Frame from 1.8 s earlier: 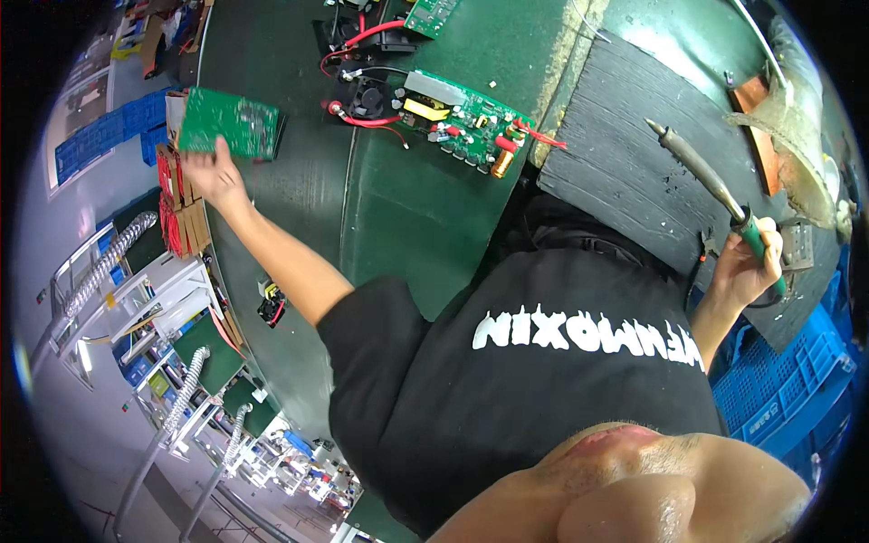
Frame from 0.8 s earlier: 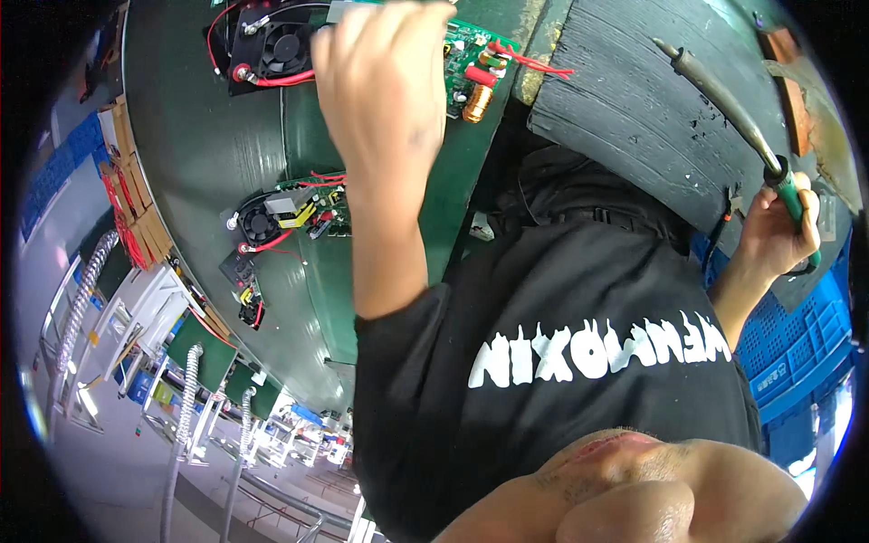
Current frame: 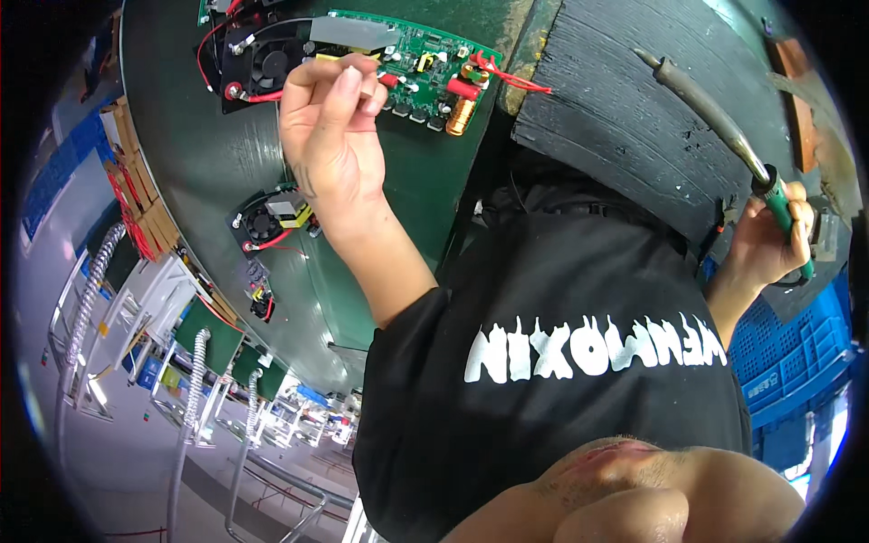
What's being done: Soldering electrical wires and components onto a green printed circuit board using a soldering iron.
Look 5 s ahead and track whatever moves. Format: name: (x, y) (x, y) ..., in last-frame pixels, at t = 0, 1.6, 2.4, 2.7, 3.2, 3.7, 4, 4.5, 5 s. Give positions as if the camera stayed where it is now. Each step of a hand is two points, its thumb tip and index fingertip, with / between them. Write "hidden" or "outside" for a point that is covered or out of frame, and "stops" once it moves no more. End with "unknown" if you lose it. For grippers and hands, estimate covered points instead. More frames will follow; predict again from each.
soldering iron with green handle: (741, 148) (736, 132) (759, 127) (739, 140) (733, 151) stops
left hand: (339, 77)/(336, 59) (391, 90)/(399, 74) (404, 122)/(420, 104) (416, 92)/(412, 79) (454, 53)/(446, 42) (454, 53)/(449, 45) (459, 54)/(454, 46) stops
right hand: (801, 237)/(793, 207) (797, 214)/(786, 181) (809, 209)/(801, 187) (800, 229)/(789, 199) (795, 235)/(786, 205) stops

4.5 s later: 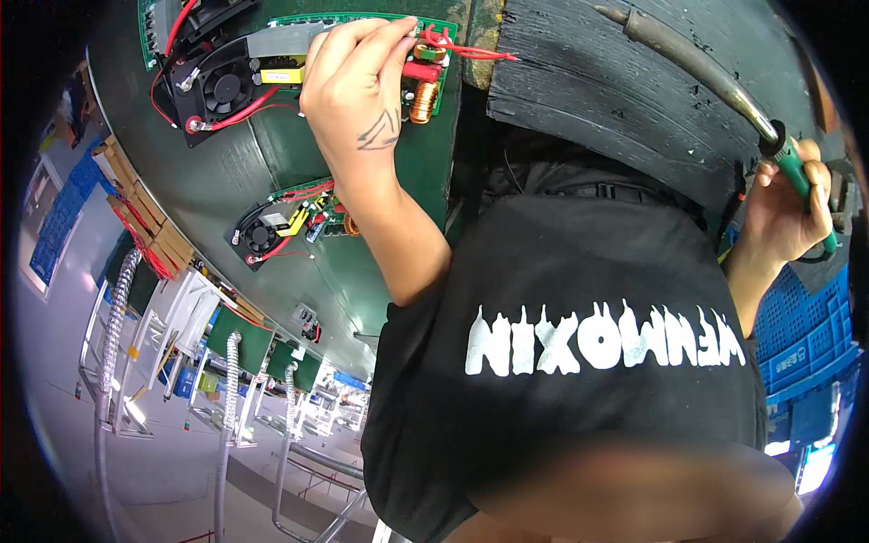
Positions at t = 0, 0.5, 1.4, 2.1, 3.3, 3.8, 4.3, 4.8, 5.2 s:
soldering iron with green handle: (743, 105) (747, 107) (756, 121) (779, 169) (806, 227) (798, 245) (789, 236) (773, 246) (779, 225)
green circuit board with fan and red wires: (306, 71) (306, 71) (306, 71) (327, 59) (512, 36) stops
black end panel with socket: hidden hidden hidden hidden hidden hidden outside (751, 12) hidden
left hand: (410, 37)/(406, 21) (406, 36)/(401, 23) (357, 58)/(375, 19) (309, 58)/(293, 24) unknown
right hand: (821, 206)/(809, 167) (821, 205)/(810, 169) (821, 216)/(813, 185) (820, 245)/(814, 226) (808, 295)/(811, 278) (795, 309)/(800, 291) (787, 304)/(792, 288) (768, 312)/(774, 297) (781, 300)/(787, 283)

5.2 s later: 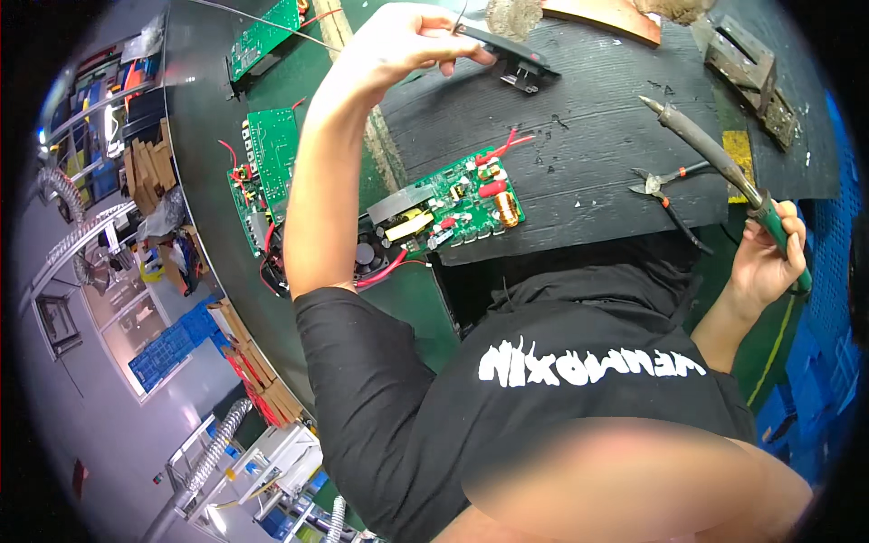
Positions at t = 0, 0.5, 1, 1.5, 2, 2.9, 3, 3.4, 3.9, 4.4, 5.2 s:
soldering iron with green handle: (736, 179) (732, 154) (711, 166) (686, 177) (665, 169) (658, 163) (659, 164) (676, 171) (672, 162) (667, 158) (687, 160)
black end panel with socket: (511, 57) (515, 68) (518, 101) stops
length of silver solder wire: (278, 27) (297, 54) (321, 88) (340, 104) (352, 112) (358, 115) (358, 115) (352, 121) (360, 116) (358, 119) (353, 85)
left hand: (484, 42)/(489, 39) (484, 51)/(475, 41) (465, 154)/(489, 122) (481, 159)/(491, 137) (486, 165)/(495, 137) (489, 165)/(496, 136) (486, 163)/(495, 135) (481, 150)/(488, 132) (496, 147)/(498, 130) (495, 153)/(497, 139) (483, 157)/(484, 136)
right hand: (793, 241)/(783, 218) (798, 222)/(787, 198) (784, 227)/(769, 201) (768, 220)/(749, 198) (752, 209)/(730, 184) (744, 200)/(720, 176) (743, 200)/(719, 175) (762, 209)/(738, 185) (759, 202)/(736, 179) (752, 198)/(728, 175) (767, 211)/(745, 182)

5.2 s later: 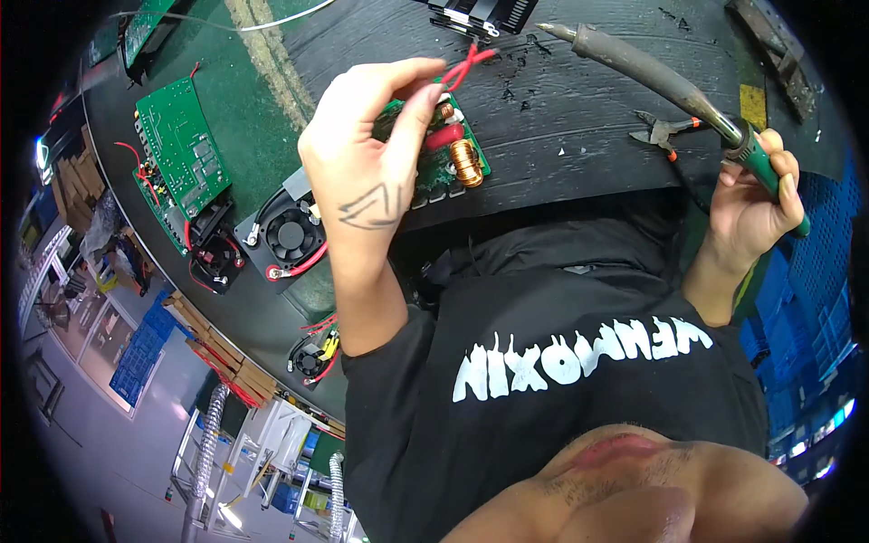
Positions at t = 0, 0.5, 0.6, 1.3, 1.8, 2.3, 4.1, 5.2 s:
soldering iron with green handle: (702, 109) (703, 104) (701, 105) (676, 104) (668, 97) (670, 98) (695, 106) (693, 108)
left hand: (429, 91)/(429, 62) (429, 91)/(427, 77) (438, 91)/(433, 80) (464, 86)/(457, 77) (467, 87)/(458, 81) (469, 88)/(462, 80) (466, 87)/(460, 78) (474, 86)/(466, 60)
right hand: (792, 192)/(775, 154) (793, 188)/(777, 151) (792, 187)/(774, 151) (775, 174)/(752, 141) (769, 163)/(745, 134) (769, 163)/(745, 134) (783, 179)/(765, 149) (783, 179)/(766, 149)

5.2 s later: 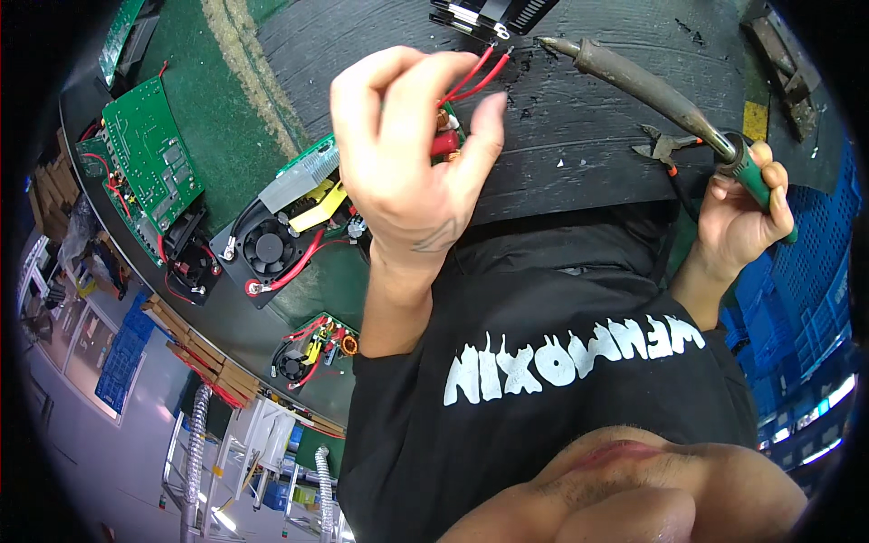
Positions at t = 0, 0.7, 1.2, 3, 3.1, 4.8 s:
soldering iron with green handle: (697, 122) (697, 114) (685, 106) (681, 115) stops
left hand: (471, 91)/(465, 62) (478, 70)/(481, 49) (480, 73)/(487, 48) (471, 85)/(484, 54) (471, 85)/(485, 53) (464, 79)/(476, 46)
right hand: (782, 202)/(768, 173) (789, 201)/(774, 166) (781, 186)/(764, 156) (782, 187)/(765, 161) (781, 188)/(762, 163) (777, 185)/(759, 157)

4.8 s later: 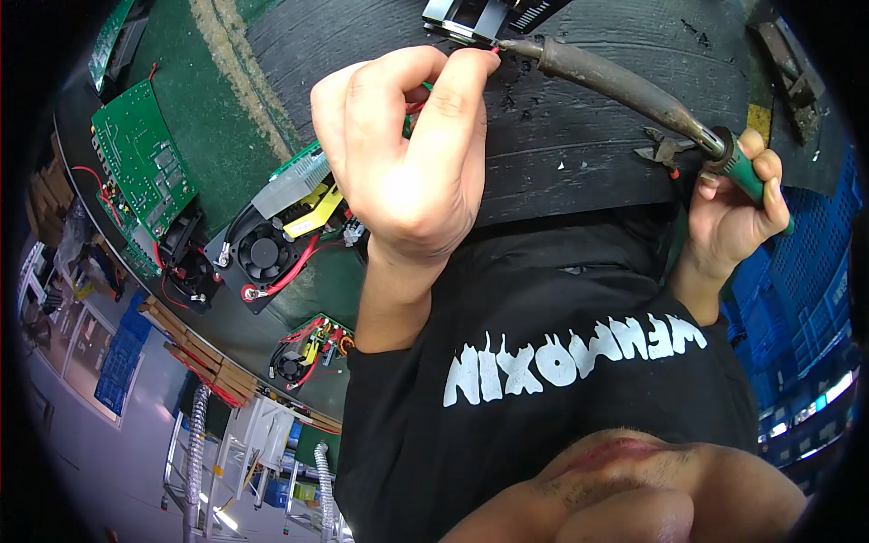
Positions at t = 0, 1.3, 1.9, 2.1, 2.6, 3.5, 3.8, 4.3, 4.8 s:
soldering iron with green handle: (679, 117) (678, 123) (697, 122) (697, 121) (698, 121) (718, 119) (741, 124) (760, 135) (752, 111)
green circuit board with fan and red wires: (330, 200) (330, 200) (330, 200) (330, 200) (330, 200) (346, 198) (334, 225) (229, 433) (169, 315)
black end panel with socket: (489, 14) (489, 14) (489, 14) (489, 14) (489, 14) outside outside (258, 346) hidden
right hand: (777, 193)/(760, 166) (779, 211)/(766, 184) (788, 211)/(776, 182) (789, 210)/(776, 180) (788, 208)/(777, 181) (791, 212)/(782, 186) (797, 216)/(792, 194) (808, 225)/(801, 206) (812, 217)/(806, 190)

